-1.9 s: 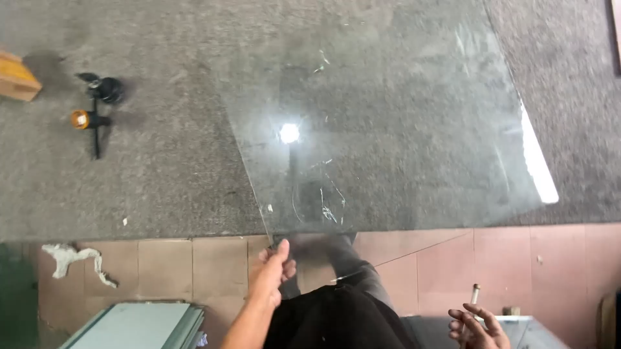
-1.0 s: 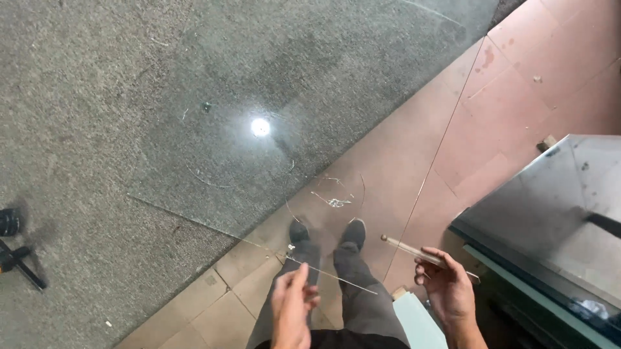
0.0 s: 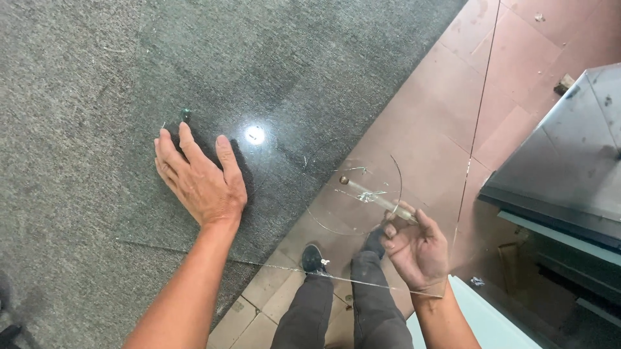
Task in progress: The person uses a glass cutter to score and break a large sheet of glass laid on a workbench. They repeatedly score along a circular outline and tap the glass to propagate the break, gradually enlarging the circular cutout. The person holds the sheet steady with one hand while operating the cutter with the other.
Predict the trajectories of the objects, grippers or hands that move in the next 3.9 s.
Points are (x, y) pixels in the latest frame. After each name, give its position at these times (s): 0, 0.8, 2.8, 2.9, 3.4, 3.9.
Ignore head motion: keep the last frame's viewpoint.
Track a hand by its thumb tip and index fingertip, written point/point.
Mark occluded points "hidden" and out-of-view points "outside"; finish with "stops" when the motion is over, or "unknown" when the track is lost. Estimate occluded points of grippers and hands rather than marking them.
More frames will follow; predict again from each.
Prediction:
glass cutter with clear handle: (384, 203) (380, 199) hidden hidden (378, 204) (375, 235)
left hand: (220, 139)/(183, 125) (224, 137)/(184, 123) outside outside (232, 83)/(193, 54) (241, 153)/(205, 133)

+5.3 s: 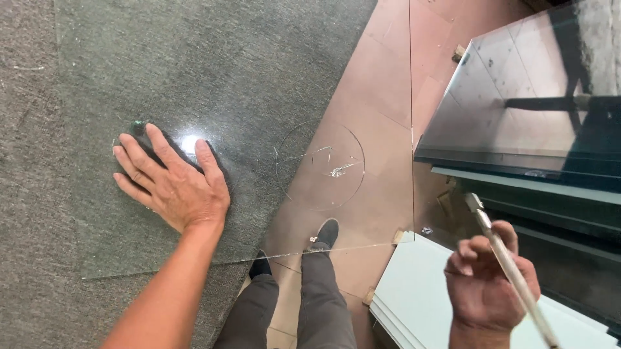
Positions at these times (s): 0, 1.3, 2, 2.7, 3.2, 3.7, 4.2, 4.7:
glass cutter with clear handle: (509, 269) (377, 190) (374, 189) (382, 202) (491, 231) (436, 197) (381, 178) (374, 174)
left hand: (198, 140)/(148, 125) (198, 140)/(149, 126) (199, 140)/(150, 126) (207, 139)/(150, 126) stops
right hand: (501, 248)/(495, 225) (354, 168)/(363, 182) (353, 169)/(370, 185) (362, 185)/(374, 196) (497, 223)/(503, 212) (448, 192)/(435, 190) (418, 166)/(384, 172) (404, 167)/(385, 169)

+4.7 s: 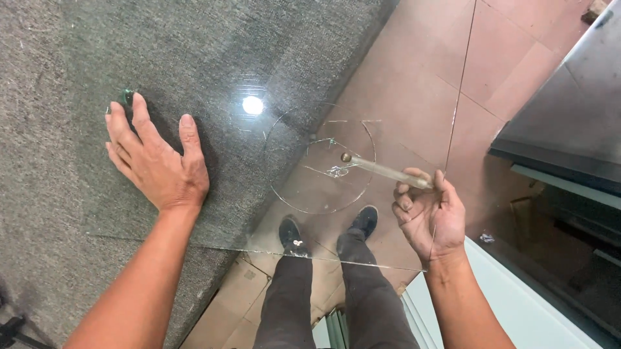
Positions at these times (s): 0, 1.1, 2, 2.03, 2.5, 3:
glass cutter with clear handle: (395, 174) (383, 174) (398, 197) (412, 204) (573, 231) (396, 111)
right hand: (437, 172)/(409, 171) (429, 175)/(398, 172) (431, 219)/(417, 210) (438, 228)/(433, 222) (578, 200)/(589, 162) (368, 143)/(374, 163)

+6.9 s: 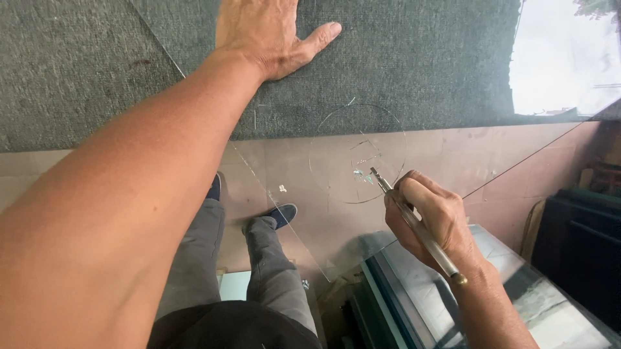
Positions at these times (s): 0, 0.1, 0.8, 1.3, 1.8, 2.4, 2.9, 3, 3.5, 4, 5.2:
glass cutter with clear handle: (414, 223) (423, 221) (346, 317) (276, 216) (304, 178) (308, 171) (312, 177) (309, 183) (312, 186) (312, 190) (316, 184)
right hand: (396, 197)/(411, 214) (402, 200)/(410, 211) (352, 318)/(352, 308) (276, 219)/(279, 215) (287, 199)/(300, 186) (290, 195)/(304, 178) (295, 200)/(309, 185) (296, 204)/(311, 189) (296, 206)/(310, 189) (298, 210)/(313, 194) (301, 211)/(314, 194)

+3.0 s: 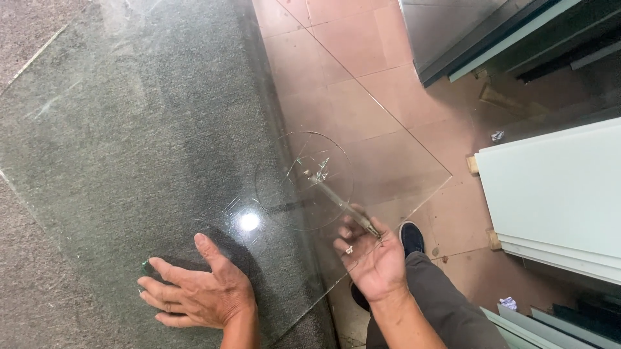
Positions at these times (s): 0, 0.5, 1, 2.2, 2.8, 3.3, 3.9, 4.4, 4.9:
glass cutter with clear handle: (347, 208) (350, 204) (353, 205) (347, 202) (347, 204) (353, 203) (359, 194) stops
left hand: (197, 237)/(151, 262) (199, 236)/(152, 261) (200, 237)/(152, 262) (200, 236)/(152, 262) (200, 236)/(152, 262) (204, 235)/(154, 262) (206, 234)/(153, 262) stops
right hand: (370, 219)/(352, 206) (374, 217)/(354, 205) (377, 214)/(358, 203) (378, 211)/(358, 202) (377, 213)/(359, 204) (381, 213)/(363, 205) (389, 208)/(369, 198) (388, 206)/(372, 199) (386, 195)/(372, 195)

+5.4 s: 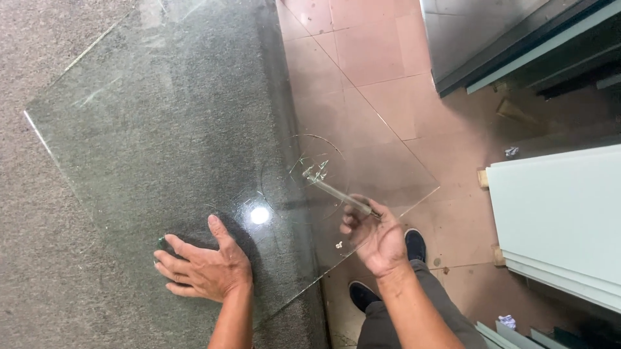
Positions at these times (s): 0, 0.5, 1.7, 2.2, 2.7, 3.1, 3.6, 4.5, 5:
glass cutter with clear handle: (345, 199) (546, 245) (323, 203) (323, 205) (322, 200) (327, 206) (317, 185) stops
right hand: (369, 203)/(352, 197) (541, 235)/(568, 223) (300, 196)/(310, 206) (302, 196)/(314, 207) (304, 194)/(319, 201) (312, 200)/(327, 205) (300, 182)/(312, 193) (301, 179)/(316, 187) (302, 181)/(315, 185)

